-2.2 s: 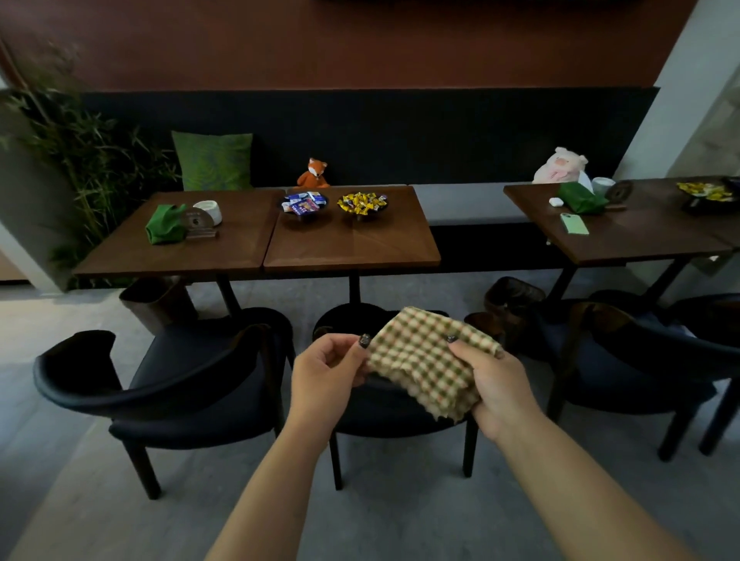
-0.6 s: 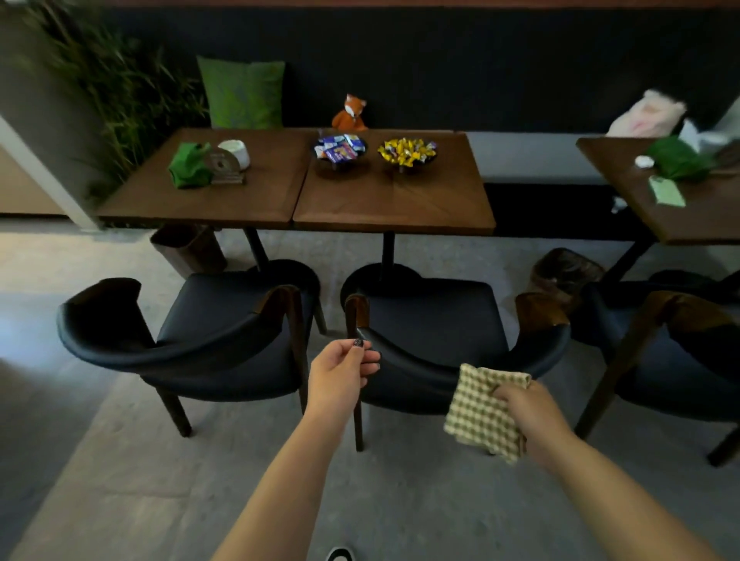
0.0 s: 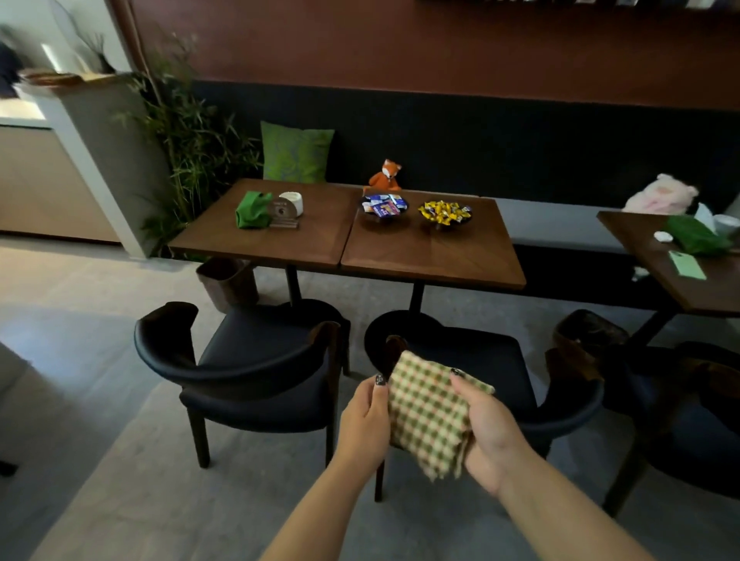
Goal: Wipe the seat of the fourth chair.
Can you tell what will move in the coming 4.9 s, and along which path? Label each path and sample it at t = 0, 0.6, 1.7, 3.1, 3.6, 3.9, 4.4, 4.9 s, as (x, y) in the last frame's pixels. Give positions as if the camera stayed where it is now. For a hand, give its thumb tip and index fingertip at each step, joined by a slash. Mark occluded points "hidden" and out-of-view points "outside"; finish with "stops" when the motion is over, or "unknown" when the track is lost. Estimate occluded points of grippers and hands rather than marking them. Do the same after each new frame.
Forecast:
green and beige checkered cloth: (430, 412) (348, 344) (335, 326) (340, 329) (334, 363) (333, 342) (315, 366) (309, 359)
left hand: (380, 380)/(394, 385) (268, 330)/(274, 329) (310, 353)/(317, 355) (326, 321)/(327, 335) (328, 328)/(333, 343) (327, 325)/(333, 338) (310, 336)/(314, 340) (276, 349)/(284, 348)
right hand: (448, 377)/(422, 380) (358, 330)/(358, 330) (316, 327)/(327, 320) (341, 326)/(328, 325) (341, 361)/(333, 354) (327, 340)/(321, 344) (319, 372)/(318, 352) (319, 355)/(325, 345)

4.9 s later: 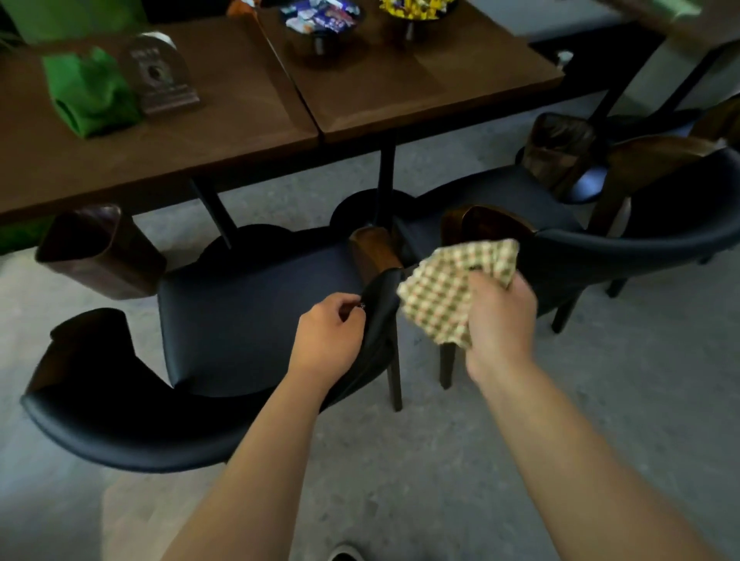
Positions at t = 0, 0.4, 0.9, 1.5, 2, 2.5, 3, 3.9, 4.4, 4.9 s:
green and beige checkered cloth: (451, 289) (380, 263) (381, 279) (346, 342) (293, 390) (94, 422) (70, 394) (141, 354) (139, 359) (85, 372)
left hand: (354, 303)/(360, 295) (310, 341)/(314, 337) (224, 367)/(230, 356) (206, 367)/(221, 357) (111, 358)/(138, 338) (11, 328)/(23, 304) (82, 334)/(97, 340) (87, 338)/(81, 343) (89, 339)/(82, 342) (68, 341)/(52, 336)
right hand: (471, 274)/(470, 252) (382, 277)/(374, 261) (373, 299)/(366, 278) (318, 376)/(320, 352) (252, 412)/(279, 389) (25, 403)/(48, 402) (33, 426)/(35, 375) (147, 351)/(154, 360) (141, 367)/(134, 381) (93, 384)/(98, 402)

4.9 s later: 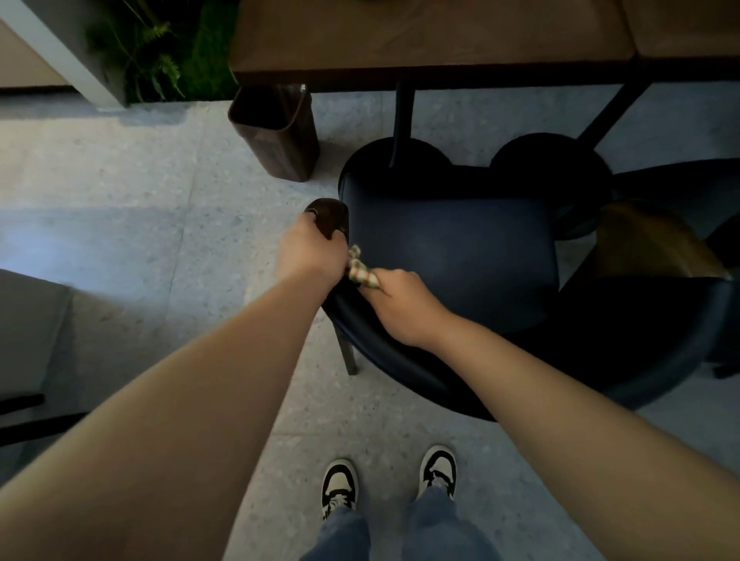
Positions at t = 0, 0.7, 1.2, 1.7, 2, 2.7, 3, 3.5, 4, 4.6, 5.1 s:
green and beige checkered cloth: (361, 271) (382, 289) (411, 304) (519, 340) (446, 293) (444, 329) (521, 353) (433, 323) (473, 330) (564, 286) (479, 325)
left hand: (334, 230)/(312, 218) (332, 265)/(305, 263) (334, 267)/(308, 267) (335, 267)/(312, 266) (332, 266)/(305, 265) (334, 266)/(304, 264) (337, 266)/(307, 265) (350, 277)/(302, 265) (358, 280)/(309, 260) (474, 312)/(450, 293) (479, 327)/(451, 339)
right hand: (361, 283)/(370, 304) (382, 298)/(381, 310) (407, 323)/(425, 338) (526, 340)/(517, 359) (431, 280)/(428, 296) (458, 345)/(440, 347) (536, 350)/(517, 354) (442, 324)/(443, 332) (478, 331)/(485, 353) (563, 252)/(543, 260) (483, 328)/(487, 337)

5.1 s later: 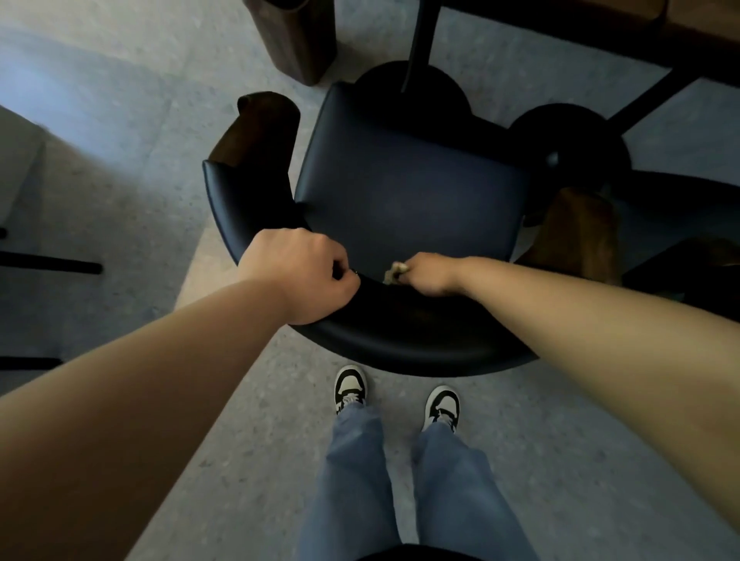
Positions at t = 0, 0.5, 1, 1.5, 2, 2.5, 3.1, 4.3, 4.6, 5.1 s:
green and beige checkered cloth: (395, 274) (442, 302) (457, 217) (449, 287) (525, 204) (480, 270) (504, 254) (532, 244) (554, 210) (538, 202)
right hand: (396, 278)/(400, 288) (453, 321)/(468, 342) (470, 230)/(468, 225) (459, 288)/(487, 303) (527, 170)/(515, 176) (495, 270)/(511, 280) (487, 232)/(500, 244) (492, 244)/(526, 245) (539, 250)/(531, 233) (554, 199)/(550, 201)

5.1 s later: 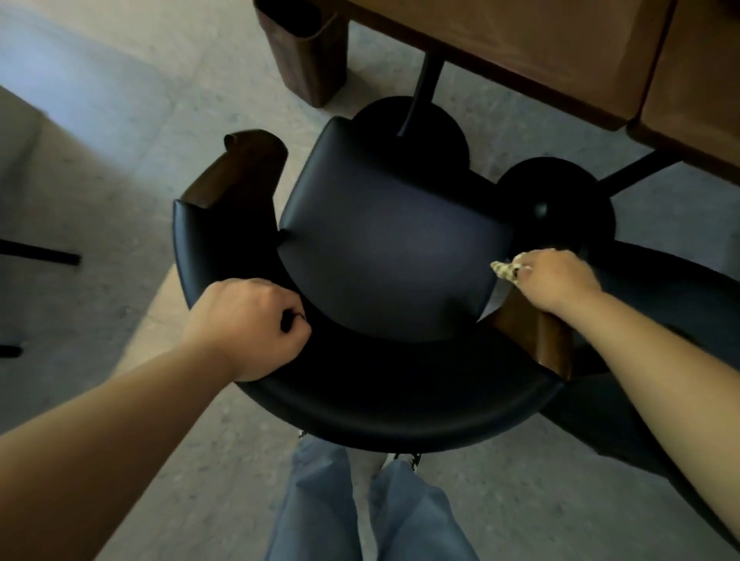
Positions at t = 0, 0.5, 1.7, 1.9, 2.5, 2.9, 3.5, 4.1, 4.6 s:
green and beige checkered cloth: (509, 270) (340, 265) (217, 145) (227, 149) (223, 126) (220, 143) (175, 267) (208, 343) (210, 267)
left hand: (303, 312)/(296, 317) (279, 291)/(280, 232) (191, 131)/(211, 134) (190, 129)/(202, 128) (144, 168)/(164, 164) (140, 196)/(168, 192) (168, 259)/(214, 255) (214, 291)/(235, 270) (210, 225)/(192, 254)
right hand: (523, 270)/(521, 269) (357, 246)/(338, 246) (221, 139)/(229, 156) (230, 133)/(235, 138) (200, 175)/(220, 177) (190, 203)/(215, 213) (174, 277)/(172, 277) (216, 361)/(205, 320) (213, 267)/(222, 287)

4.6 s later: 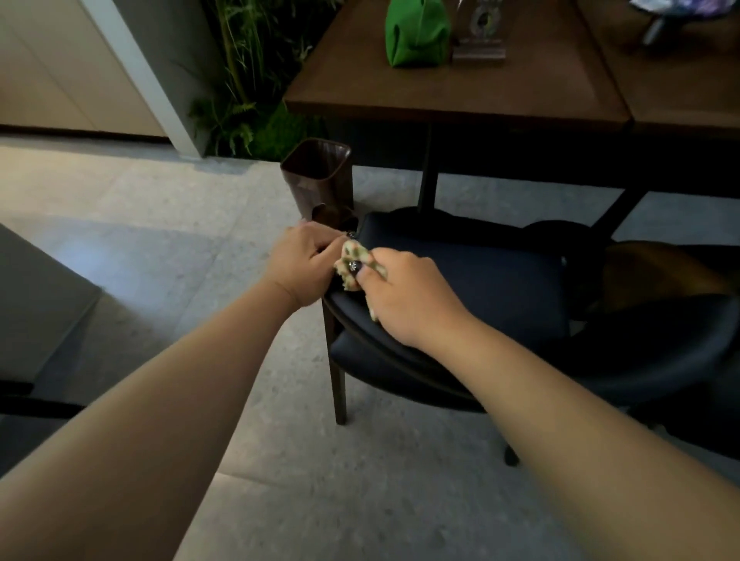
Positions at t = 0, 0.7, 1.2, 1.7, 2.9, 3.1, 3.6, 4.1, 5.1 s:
green and beige checkered cloth: (355, 266) (352, 273) (335, 288) (326, 266) (317, 297) (294, 303) (341, 286) (353, 312) (367, 325)
left hand: (348, 232)/(330, 267) (314, 241)/(338, 254) (316, 230)/(322, 252) (309, 223)/(329, 233) (317, 226)/(323, 245) (316, 223)/(312, 240) (320, 228)/(302, 262) (315, 220)/(320, 243) (315, 223)/(320, 248)
right hand: (360, 263)/(364, 288) (344, 279)/(357, 277) (313, 315)/(312, 275) (310, 297)/(314, 270) (321, 331)/(322, 300) (312, 338)/(309, 311) (328, 320)/(328, 300) (356, 343)/(357, 335) (341, 340)/(338, 317)

